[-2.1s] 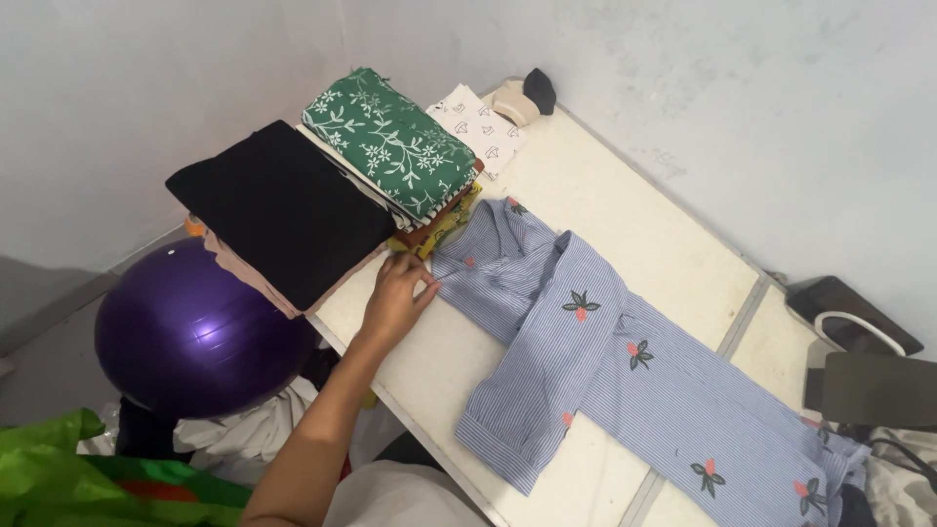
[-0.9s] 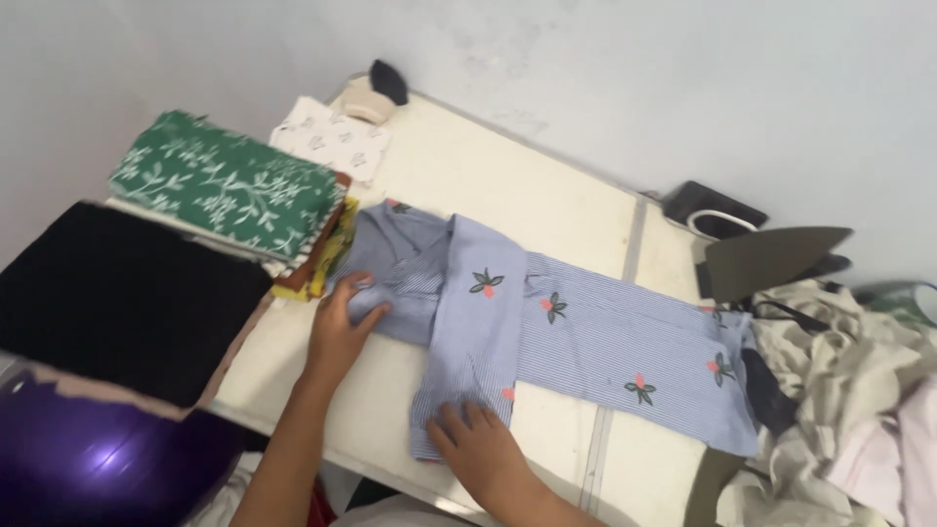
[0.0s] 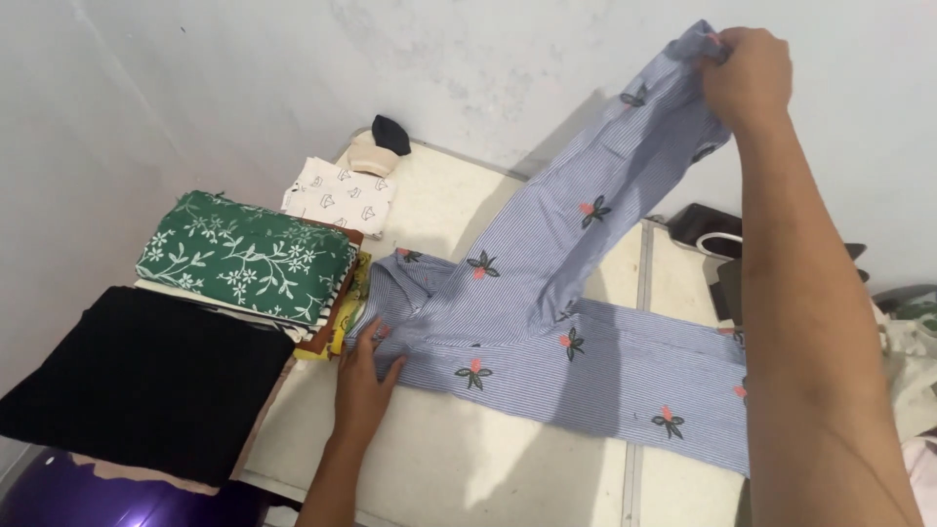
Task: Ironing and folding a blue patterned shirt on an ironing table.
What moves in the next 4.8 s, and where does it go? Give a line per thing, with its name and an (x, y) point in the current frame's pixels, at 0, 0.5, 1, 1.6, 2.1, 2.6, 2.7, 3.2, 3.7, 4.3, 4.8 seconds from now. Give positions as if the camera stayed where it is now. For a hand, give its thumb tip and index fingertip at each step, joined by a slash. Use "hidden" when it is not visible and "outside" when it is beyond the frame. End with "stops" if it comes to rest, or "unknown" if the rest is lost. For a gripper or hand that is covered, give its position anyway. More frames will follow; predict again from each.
blue striped floral shirt: (549, 334) (549, 331) (554, 342) (546, 357) (550, 357) (552, 356) (559, 354) (557, 347) (554, 342) (549, 356) (549, 358)
black clothes iron: (732, 285) (732, 285) (732, 285) (732, 285) (732, 285) (732, 285) (732, 285) (732, 285) (912, 294) outside (561, 385)
left hand: (402, 361)/(378, 318) (389, 352)/(367, 318) (419, 356)/(418, 338) (556, 406)/(551, 356) (558, 406)/(556, 356) (554, 399)/(559, 353) (556, 395)/(560, 352) (555, 388)/(557, 345) (555, 387)/(558, 343) (521, 358)/(520, 343) (426, 326)/(432, 313)
right hand: (696, 61)/(708, 53) (697, 115)/(698, 119) (611, 244)/(631, 208) (633, 385)/(643, 358) (702, 405)/(719, 383) (704, 416)/(726, 394) (710, 408)/(729, 393) (810, 320)/(830, 311) (807, 290)/(811, 284) (764, 290)/(775, 281) (552, 346)/(547, 319)

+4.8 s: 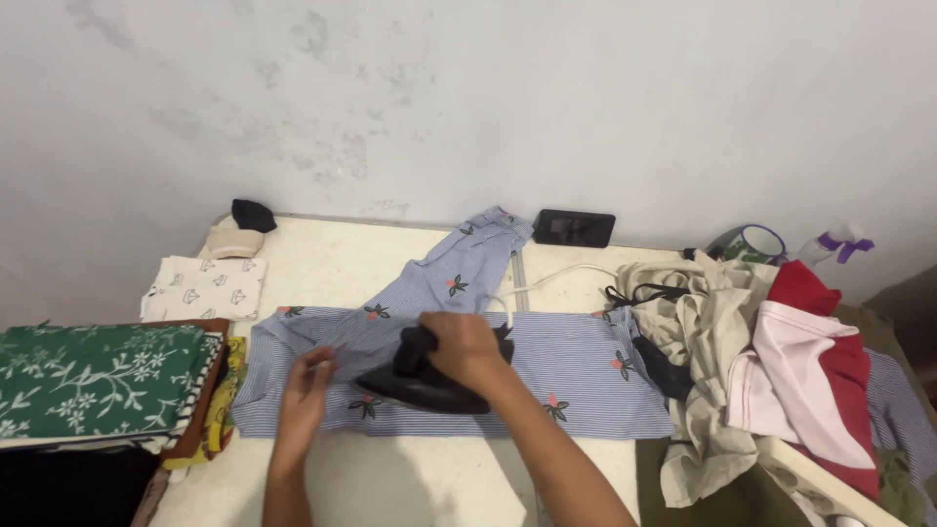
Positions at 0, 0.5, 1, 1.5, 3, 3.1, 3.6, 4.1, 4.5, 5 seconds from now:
black clothes iron: (435, 373) (362, 389) (353, 397) (354, 388) (334, 387) (332, 383) (342, 384) (351, 390) (357, 391) (380, 400)
left hand: (324, 363)/(329, 350) (268, 419)/(264, 396) (253, 433)/(249, 409) (276, 436)/(273, 408) (245, 447)/(247, 411) (246, 447)/(247, 412) (255, 448)/(258, 414) (268, 434)/(262, 418) stops
right hand: (433, 345)/(424, 323) (344, 358)/(336, 350) (332, 391)/(318, 353) (299, 388)/(339, 361) (276, 389)/(308, 363) (277, 384)/(308, 358) (287, 381)/(326, 359) (303, 370)/(345, 347) (308, 374)/(346, 348) (331, 388)/(362, 354)

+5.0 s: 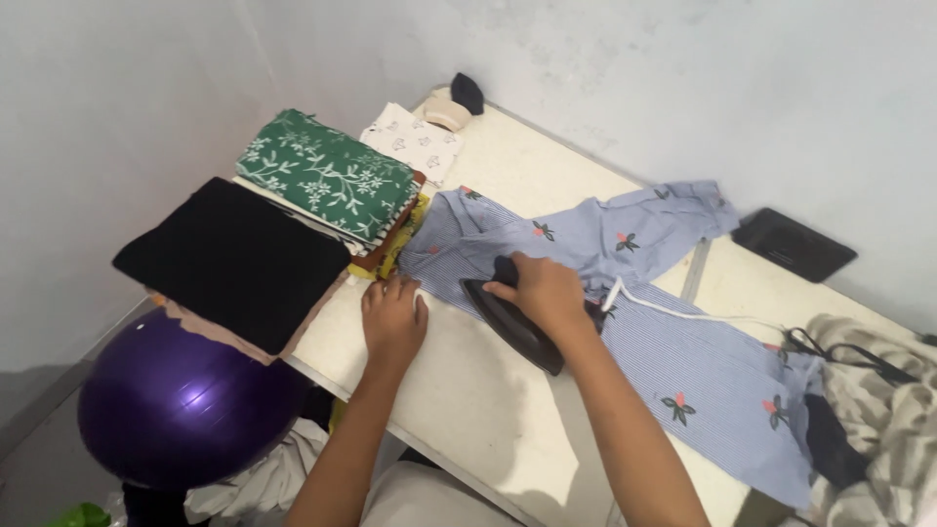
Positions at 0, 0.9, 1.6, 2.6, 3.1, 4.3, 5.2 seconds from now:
black clothes iron: (530, 318) (615, 348) (650, 338) (664, 336) (656, 334) stops
left hand: (419, 300)/(416, 284) (515, 325)/(521, 291) (517, 331)/(520, 292) (579, 359)/(575, 301) (579, 365)/(573, 287) (582, 357)/(573, 291) (575, 339)/(572, 296)
right hand: (485, 287)/(519, 272) (570, 311)/(604, 315) (608, 303)/(641, 308) (628, 281)/(658, 299) (619, 284)/(652, 298) (615, 279)/(643, 294) (622, 274)/(649, 295)

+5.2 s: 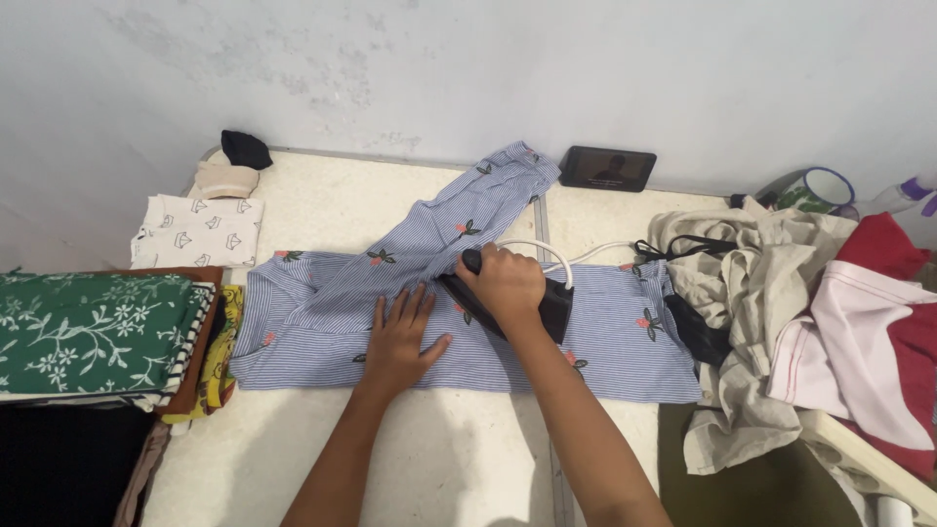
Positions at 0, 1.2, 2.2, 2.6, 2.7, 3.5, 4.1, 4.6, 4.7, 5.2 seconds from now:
black clothes iron: (508, 300) (509, 300) (509, 300) (509, 298) (511, 298) (510, 292) (511, 292) (525, 302) (527, 307) (530, 321)
left hand: (449, 338)/(429, 297) (449, 338)/(429, 297) (426, 321)/(429, 293) (416, 316)/(415, 286) stops
right hand: (458, 260)/(491, 267) (458, 260)/(491, 267) (459, 258)/(494, 268) (460, 256)/(495, 267) (460, 256)/(495, 267) (458, 256)/(492, 261) (462, 262)/(496, 265) (474, 268)/(506, 277) (477, 278)/(509, 280) (481, 309)/(507, 300)

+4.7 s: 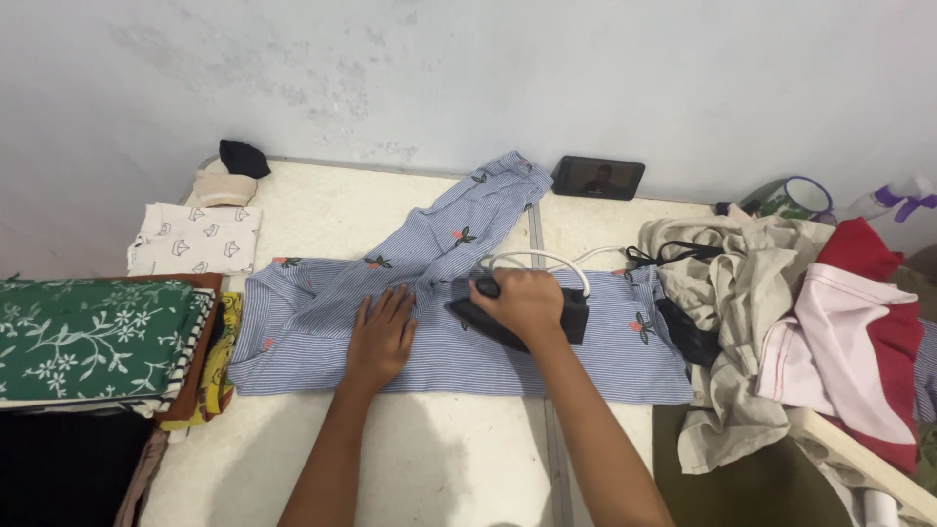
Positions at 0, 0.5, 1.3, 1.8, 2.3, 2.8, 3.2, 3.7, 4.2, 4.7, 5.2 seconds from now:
black clothes iron: (521, 313) (525, 327) (461, 352) (461, 355) (499, 361) (555, 360) (564, 360) (568, 358) (569, 359) (567, 358) (586, 355)
left hand: (412, 322)/(410, 296) (411, 318)/(410, 294) (351, 288)/(366, 275) (350, 286)/(366, 274) (350, 287)/(368, 276) (353, 290)/(367, 279) (460, 347)/(463, 315) stops
right hand: (472, 285)/(503, 287) (476, 315)/(502, 306) (405, 346)/(436, 337) (400, 354)/(434, 344) (439, 352)/(473, 344) (504, 341)/(537, 340) (516, 336)/(547, 335) (518, 339)/(551, 339) (519, 340)/(552, 338) (519, 339)/(552, 339) (537, 332)/(567, 333)

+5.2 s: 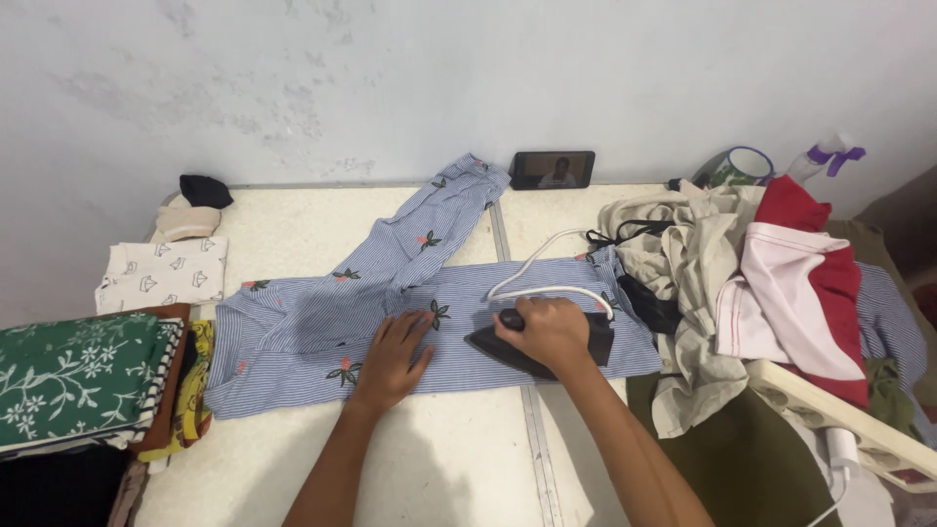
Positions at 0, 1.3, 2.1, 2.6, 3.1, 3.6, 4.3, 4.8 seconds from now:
black clothes iron: (543, 338) (581, 338) (582, 337) (581, 335) (521, 326) stops
right hand: (494, 322)/(523, 319) (539, 316)/(562, 310) (539, 315)/(563, 309) (539, 311)/(561, 305) (471, 311)/(506, 307) stops

